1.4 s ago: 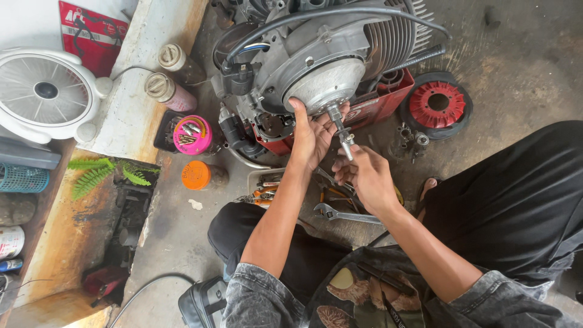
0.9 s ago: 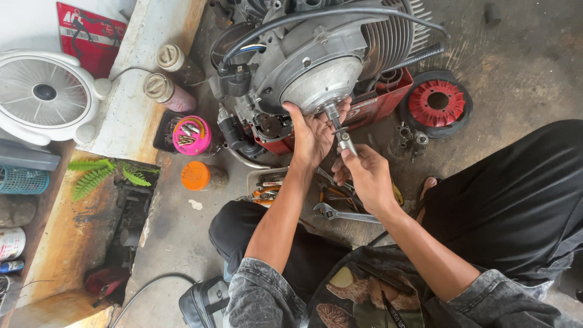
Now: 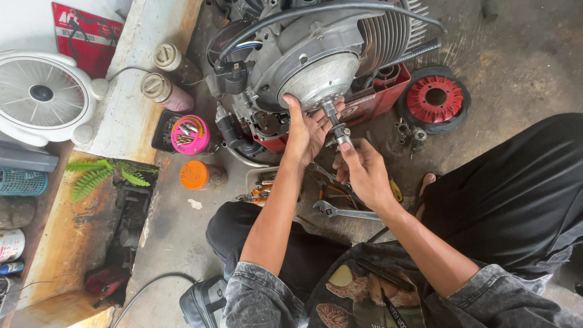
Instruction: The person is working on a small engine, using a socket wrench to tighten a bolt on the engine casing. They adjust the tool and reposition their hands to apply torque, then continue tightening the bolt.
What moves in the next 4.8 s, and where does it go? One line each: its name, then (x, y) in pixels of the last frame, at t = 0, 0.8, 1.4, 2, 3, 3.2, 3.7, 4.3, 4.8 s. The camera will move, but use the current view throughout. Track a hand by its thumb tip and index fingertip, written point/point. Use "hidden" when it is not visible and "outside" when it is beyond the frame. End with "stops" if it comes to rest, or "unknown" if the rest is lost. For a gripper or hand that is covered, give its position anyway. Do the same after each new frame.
silver adjustable wrench: (352, 214) (330, 210) (340, 193) (393, 122) (388, 102) (379, 104) (375, 105) stops
left hand: (281, 96)/(320, 93) (345, 130)/(335, 130) (344, 139)/(349, 126) (349, 142)/(341, 128) (309, 115)/(313, 88) (315, 105)/(322, 77) (322, 104)/(325, 80) stops
right hand: (346, 143)/(339, 151) (337, 214)/(330, 197) (339, 205)/(338, 187) (387, 135)/(391, 121) (361, 112)/(359, 103) (356, 120)/(358, 108) (352, 120)/(353, 108) stops

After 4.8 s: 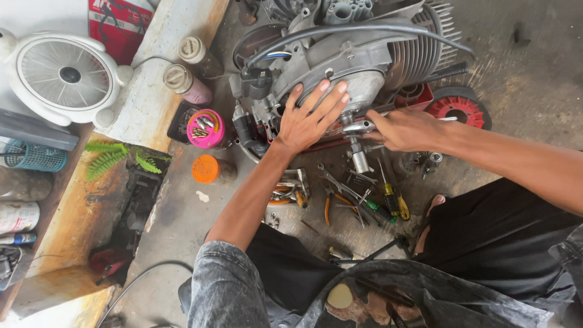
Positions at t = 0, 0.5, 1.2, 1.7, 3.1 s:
silver adjustable wrench: (392, 124) (391, 129) (380, 129) (382, 131) (430, 97)
left hand: (339, 118)/(349, 96) (340, 115)/(354, 98) (343, 115)/(362, 95) stops
right hand: (370, 139)/(374, 121) (378, 145)/(368, 116) (363, 144)/(366, 125) (370, 145)/(369, 127) (397, 123)/(417, 120)

